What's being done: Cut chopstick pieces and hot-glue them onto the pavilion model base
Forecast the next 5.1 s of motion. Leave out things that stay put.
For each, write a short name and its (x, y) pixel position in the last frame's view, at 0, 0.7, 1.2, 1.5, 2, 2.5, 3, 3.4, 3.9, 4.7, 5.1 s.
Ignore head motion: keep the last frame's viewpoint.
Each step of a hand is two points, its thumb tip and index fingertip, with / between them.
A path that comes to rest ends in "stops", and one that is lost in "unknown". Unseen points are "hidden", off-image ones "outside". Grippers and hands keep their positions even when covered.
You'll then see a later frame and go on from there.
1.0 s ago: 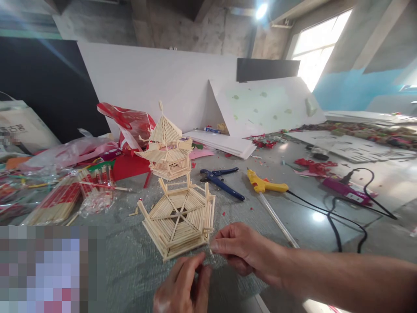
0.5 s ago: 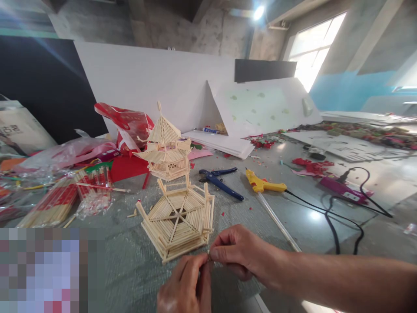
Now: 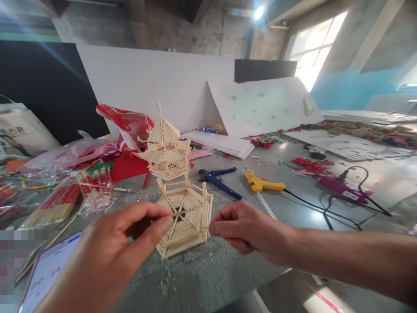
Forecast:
short wooden chopstick piece: (173, 217) (190, 220) (196, 227) (200, 229) (199, 227) (199, 230) stops
left hand: (170, 223)/(167, 218) (192, 214)/(190, 213) (196, 232)/(194, 227) (200, 233)/(197, 231) (201, 234)/(198, 226) (200, 237)/(200, 230) (202, 238)/(202, 233) (201, 240)/(202, 229) (201, 241)/(202, 228) stops
right hand: (211, 231)/(217, 236) (224, 216)/(216, 219) (230, 256)/(222, 260) (222, 260)/(218, 265) (222, 256)/(216, 259) (220, 254)/(210, 251) (216, 253)/(208, 250) stops

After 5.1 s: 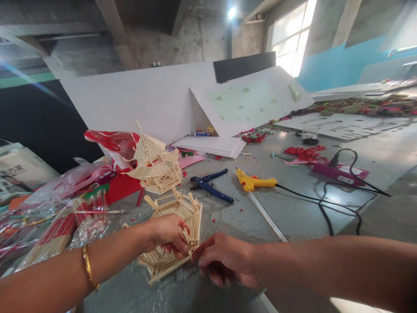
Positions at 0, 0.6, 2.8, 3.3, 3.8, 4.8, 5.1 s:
yellow hot glue gun: (250, 183) (250, 183) hidden (256, 166) (267, 232) (287, 294) (289, 297)
short wooden chopstick piece: (188, 248) (188, 248) hidden (191, 306) (201, 296) (213, 302) (214, 301)

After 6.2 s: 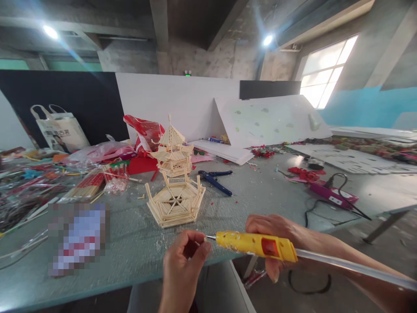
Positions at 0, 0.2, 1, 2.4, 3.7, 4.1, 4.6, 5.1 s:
yellow hot glue gun: (257, 245) (263, 237) (266, 236) (272, 252) hidden (270, 264) stops
short wooden chopstick piece: (206, 238) (200, 238) (197, 240) (201, 247) (211, 246) stops
left hand: (209, 241)/(205, 243) (204, 239)/(199, 239) (198, 242)/(191, 240) (208, 245)/(201, 250) (214, 248)/(210, 249) stops
right hand: (264, 276)/(261, 250) (275, 271)/(261, 243) (279, 270)/(261, 240) (275, 286)/(267, 250) unknown

